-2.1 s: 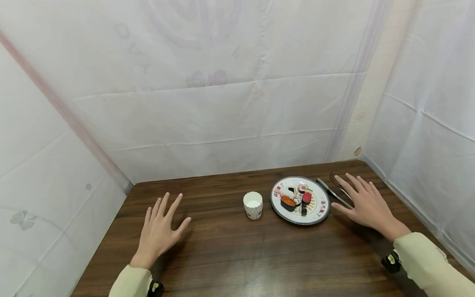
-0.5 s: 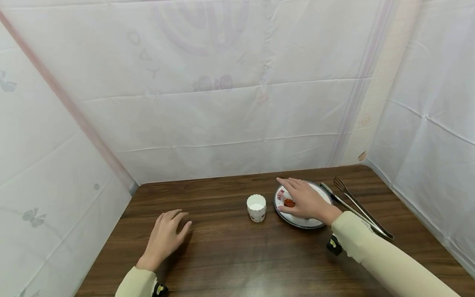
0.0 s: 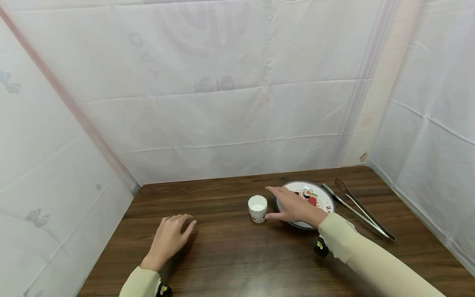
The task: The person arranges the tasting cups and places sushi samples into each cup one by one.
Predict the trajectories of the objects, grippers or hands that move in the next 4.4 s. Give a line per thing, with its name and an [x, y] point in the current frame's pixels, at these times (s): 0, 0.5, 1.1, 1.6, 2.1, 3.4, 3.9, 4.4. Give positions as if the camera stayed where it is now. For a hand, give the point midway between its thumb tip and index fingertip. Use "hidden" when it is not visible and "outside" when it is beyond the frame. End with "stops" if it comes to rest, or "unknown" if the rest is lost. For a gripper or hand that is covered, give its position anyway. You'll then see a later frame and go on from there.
left hand: [187, 222] [193, 219] [206, 213] [234, 205] [247, 213] stops
right hand: [260, 202] [251, 205] [248, 207] stops

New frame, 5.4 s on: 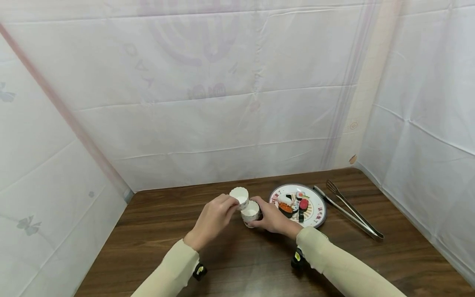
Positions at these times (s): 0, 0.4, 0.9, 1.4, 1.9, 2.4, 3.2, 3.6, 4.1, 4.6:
white patterned paper cup: [240, 197] [221, 202] [198, 208] [180, 215] [170, 220] [167, 221] stops
left hand: [232, 208] [214, 211] [191, 216] [174, 223] [161, 229] [157, 230] [158, 230] [162, 220] [177, 211] [201, 208]

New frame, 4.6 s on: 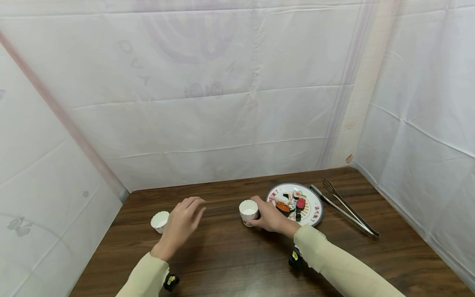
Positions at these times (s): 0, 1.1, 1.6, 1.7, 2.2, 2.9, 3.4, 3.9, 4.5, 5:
white patterned paper cup: hidden hidden [249, 209] [249, 209] [250, 209] [248, 206] [240, 198] [226, 200] [207, 208] [199, 215]
left hand: [198, 208] [239, 218] [240, 218] [240, 218] [240, 218] [238, 215] [231, 208] [217, 210] [197, 217] [190, 223]

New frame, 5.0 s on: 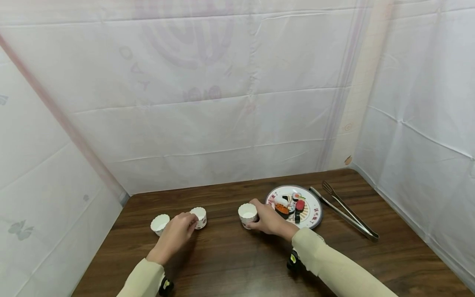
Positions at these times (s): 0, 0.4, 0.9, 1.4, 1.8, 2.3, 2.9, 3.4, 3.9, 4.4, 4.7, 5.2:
left hand: [190, 225] [188, 228] [188, 229] [190, 226] [195, 220] [203, 218] [225, 215] [236, 215] [241, 220] stops

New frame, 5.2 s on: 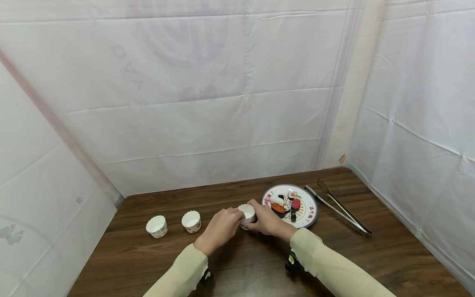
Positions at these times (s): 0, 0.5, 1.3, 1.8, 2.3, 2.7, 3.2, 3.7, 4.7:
white patterned paper cup: [246, 212] [246, 212] [245, 209] [235, 200] [224, 201] [220, 206] [221, 210] [223, 214] [223, 216]
left hand: [237, 221] [237, 222] [235, 217] [227, 210] [216, 211] [213, 215] [213, 219] [214, 222] [214, 225]

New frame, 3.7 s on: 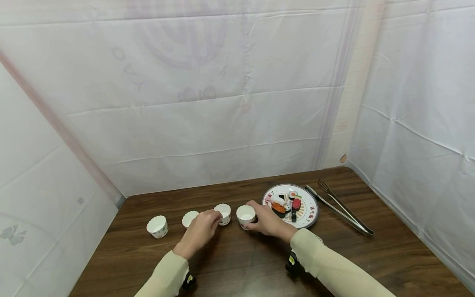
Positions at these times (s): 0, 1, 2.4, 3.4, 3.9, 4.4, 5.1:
stack of white paper cups: [246, 216] [246, 216] [253, 232] [258, 238] stops
left hand: [214, 222] [215, 225] [234, 231] [246, 246] stops
right hand: [239, 216] [239, 216] [244, 232] [248, 239] stops

